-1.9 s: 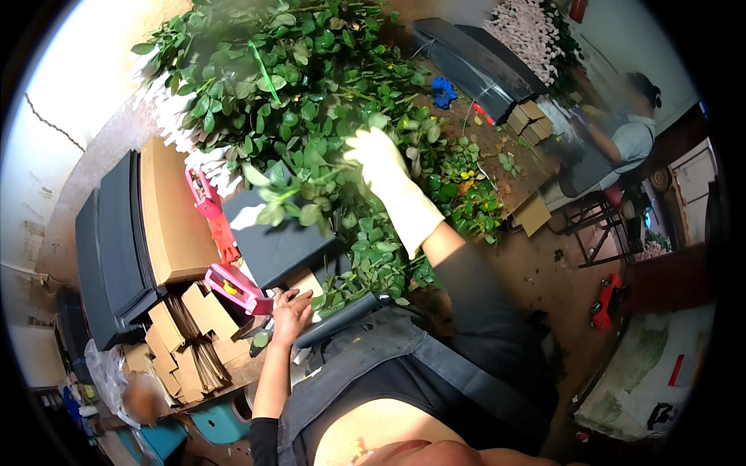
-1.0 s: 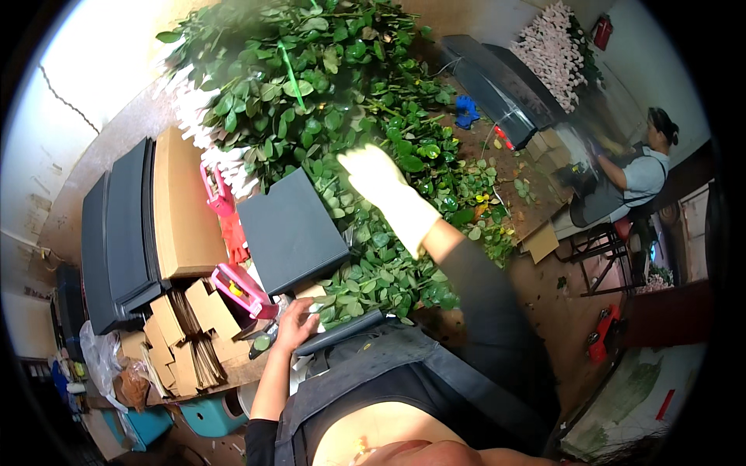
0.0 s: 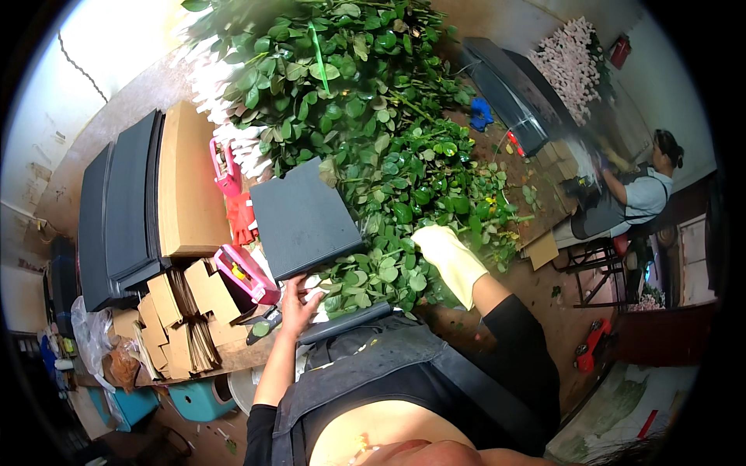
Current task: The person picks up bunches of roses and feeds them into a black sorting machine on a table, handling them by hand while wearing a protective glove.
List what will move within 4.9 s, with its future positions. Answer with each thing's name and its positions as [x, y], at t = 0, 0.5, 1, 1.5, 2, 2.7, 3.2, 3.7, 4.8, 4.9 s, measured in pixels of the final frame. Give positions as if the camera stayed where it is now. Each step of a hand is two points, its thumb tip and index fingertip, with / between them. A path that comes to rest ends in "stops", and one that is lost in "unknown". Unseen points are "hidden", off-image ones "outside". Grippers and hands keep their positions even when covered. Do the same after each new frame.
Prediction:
leafy rose stem with netted bud: hidden hidden [435, 101] [364, 267] [360, 272] hidden hidden hidden hidden hidden
white foam net sleeves: hidden hidden hidden hidden hidden [322, 290] [320, 295] [323, 292] [315, 303] [313, 304]
left hand: [321, 295]/[307, 276] [320, 296]/[311, 277] [319, 294]/[310, 277] [316, 300]/[309, 278] [320, 294]/[310, 274] [304, 279]/[307, 284] [306, 284]/[300, 292] [309, 279]/[313, 285] [307, 292]/[311, 299] [299, 294]/[304, 303]
right hand: [428, 250]/[426, 247] [360, 172]/[359, 168] [447, 121]/[439, 112] [374, 260]/[374, 261] [336, 292]/[336, 278] [335, 271]/[340, 264] [334, 278]/[339, 266] [338, 275]/[342, 264] [338, 284]/[338, 271] [337, 284]/[338, 271]

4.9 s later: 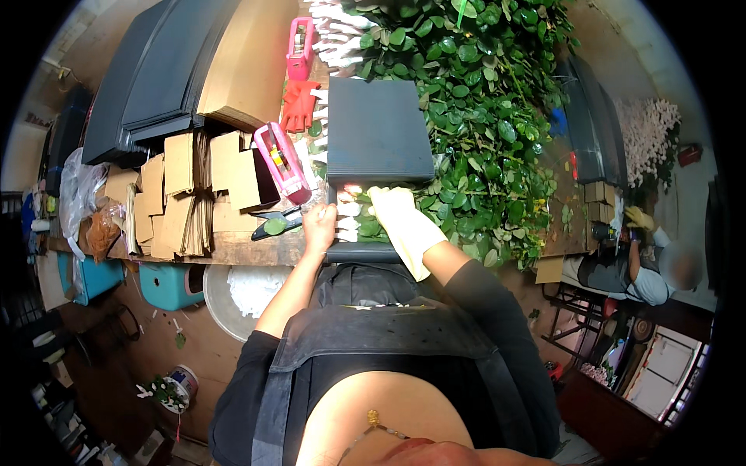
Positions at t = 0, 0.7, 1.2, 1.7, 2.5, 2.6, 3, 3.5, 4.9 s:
white foam net sleeves: [340, 219] [347, 227] [322, 254] [327, 245] [314, 262] [314, 262] [314, 262] hidden hidden
left hand: [330, 203]/[331, 215] [343, 215]/[339, 221] [347, 233]/[335, 237] [312, 224]/[315, 229] [353, 240]/[336, 191] [353, 241]/[338, 191] [355, 239]/[339, 191] [356, 231]/[345, 203] [360, 211]/[344, 190]
right hand: [372, 209]/[378, 197] [371, 222]/[373, 218] [373, 236]/[373, 230] [375, 235]/[377, 235] [372, 229]/[370, 223] [371, 221]/[371, 218] [365, 225]/[369, 223] [369, 211]/[373, 208] [365, 203]/[372, 199]

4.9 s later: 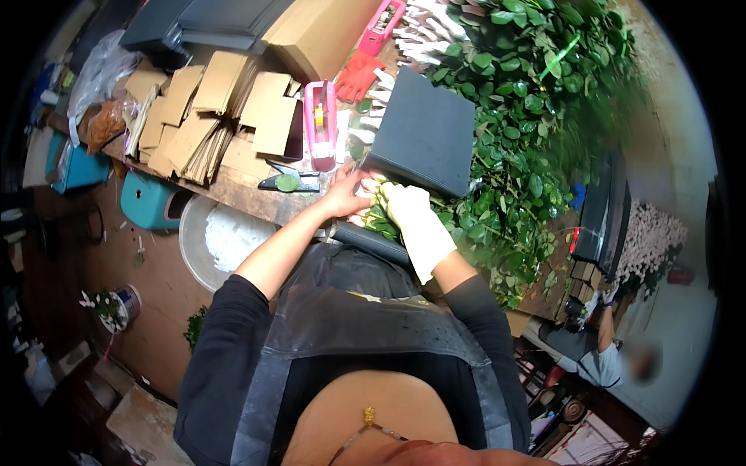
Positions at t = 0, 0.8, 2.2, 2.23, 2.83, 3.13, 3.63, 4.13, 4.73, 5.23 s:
black corrugated wrapping sheet: [422, 140] [422, 140] [398, 213] [397, 216] [425, 180] [392, 218] [402, 201] [409, 194] stops
small brown cardboard piece: [275, 126] [275, 126] [275, 126] [275, 126] [272, 134] [344, 145] [371, 201] [369, 202] [368, 201] [377, 193]
leafy rose stem with netted bud: hidden hidden hidden hidden hidden hidden hidden hidden [483, 171] [436, 261]
left hand: [372, 201]/[364, 175] [369, 193]/[363, 180] [379, 227]/[403, 198] [379, 227]/[403, 200] [397, 211]/[413, 190] [390, 227]/[404, 199] [348, 200]/[362, 179] [355, 211]/[363, 206] [354, 216]/[362, 205] [352, 228]/[367, 211]
right hand: [380, 195]/[388, 194] [383, 191]/[380, 189] [387, 246]/[386, 224] [384, 251]/[380, 225] [286, 131]/[274, 115] [353, 162]/[348, 149] [380, 210]/[383, 219] [454, 165]/[449, 166] [516, 208]/[518, 194] [474, 291]/[468, 289]

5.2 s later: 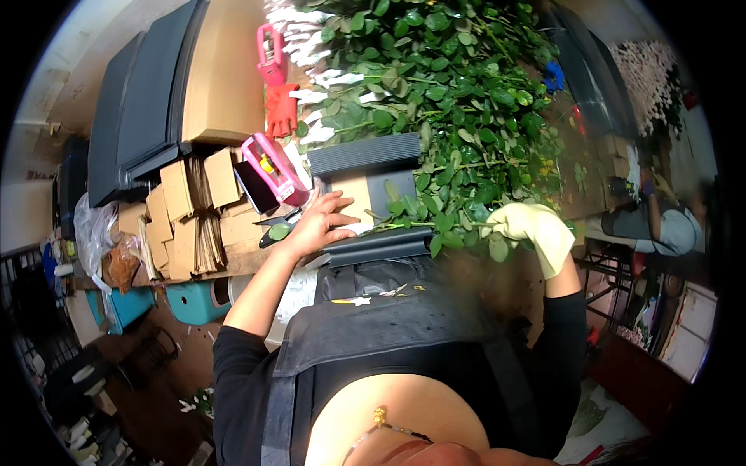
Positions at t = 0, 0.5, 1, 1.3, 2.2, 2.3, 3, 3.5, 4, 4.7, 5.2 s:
leafy rose stem with netted bud: hidden hidden hidden hidden hidden hidden hidden hidden [436, 97] [435, 63] [444, 202]
left hand: [350, 238]/[355, 216] [340, 237]/[347, 221] [344, 236]/[347, 224] [346, 239]/[348, 226] [348, 240]/[349, 227] [348, 240]/[350, 226] [345, 240]/[347, 227] [347, 238]/[348, 225] [346, 236]/[347, 223] [353, 236]/[356, 218] [354, 237]/[350, 200]
right hand: [497, 232]/[492, 232] [438, 211]/[435, 209] [465, 169]/[460, 162] [460, 182]/[458, 183] outside outside unknown

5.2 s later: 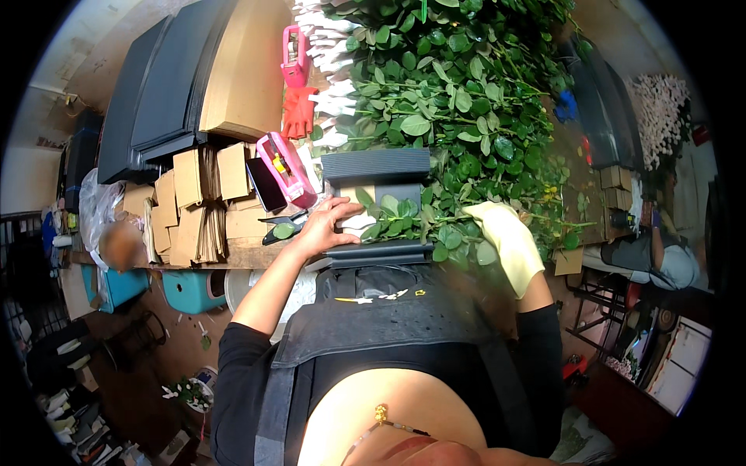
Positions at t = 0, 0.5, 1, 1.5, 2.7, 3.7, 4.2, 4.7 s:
leafy rose stem with netted bud: hidden hidden [447, 121] [421, 92] [433, 216] [433, 216] hidden hidden
leafy rose stem with netted bud: hidden hidden hidden hidden hidden [446, 89] [442, 193] [445, 193]
left hand: [357, 243]/[358, 207] [351, 242]/[356, 217] [351, 240]/[355, 220] [352, 230]/[351, 224] [353, 217]/[350, 208] [359, 213]/[356, 207] [361, 212]/[350, 189] [361, 211]/[354, 185]
right hand: [472, 211]/[472, 212] [467, 217]/[462, 207] [483, 187]/[474, 175] [456, 103]/[450, 96] [490, 178]/[486, 163] [540, 108]/[536, 95] [521, 189]/[516, 185] [522, 192]/[515, 184]

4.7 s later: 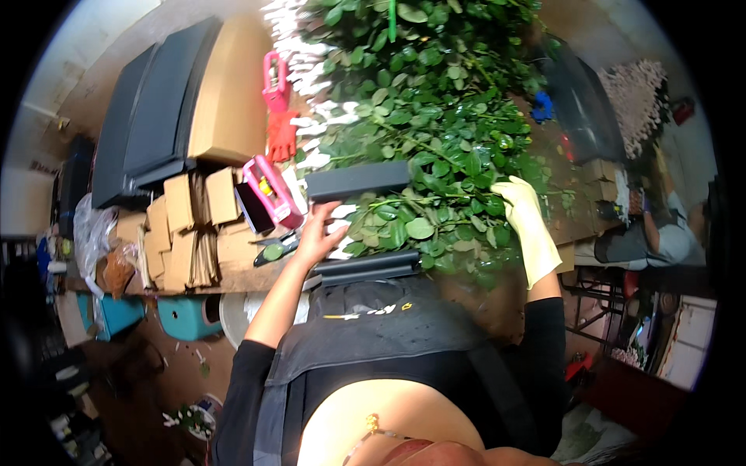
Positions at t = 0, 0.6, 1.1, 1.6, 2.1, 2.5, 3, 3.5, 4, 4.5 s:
leafy rose stem with netted bud: [425, 204] [425, 220] [425, 220] hidden hidden hidden hidden hidden hidden hidden
leafy rose stem with netted bud: hidden hidden [420, 107] [439, 126] hidden hidden hidden hidden hidden hidden
leafy rose stem with netted bud: hidden hidden hidden hidden [407, 126] [403, 140] [406, 115] [438, 118] hidden hidden
left hand: [347, 229]/[338, 204] [340, 233]/[333, 227] [338, 238]/[332, 230] [346, 232]/[340, 224] stops
right hand: [504, 196]/[496, 188] [481, 115]/[476, 115] [439, 110]/[439, 105] [486, 137]/[475, 117] [416, 110]/[420, 106] [432, 140]/[431, 131] [445, 116]/[439, 107] [468, 119]/[462, 98] [438, 39]/[435, 32] outside

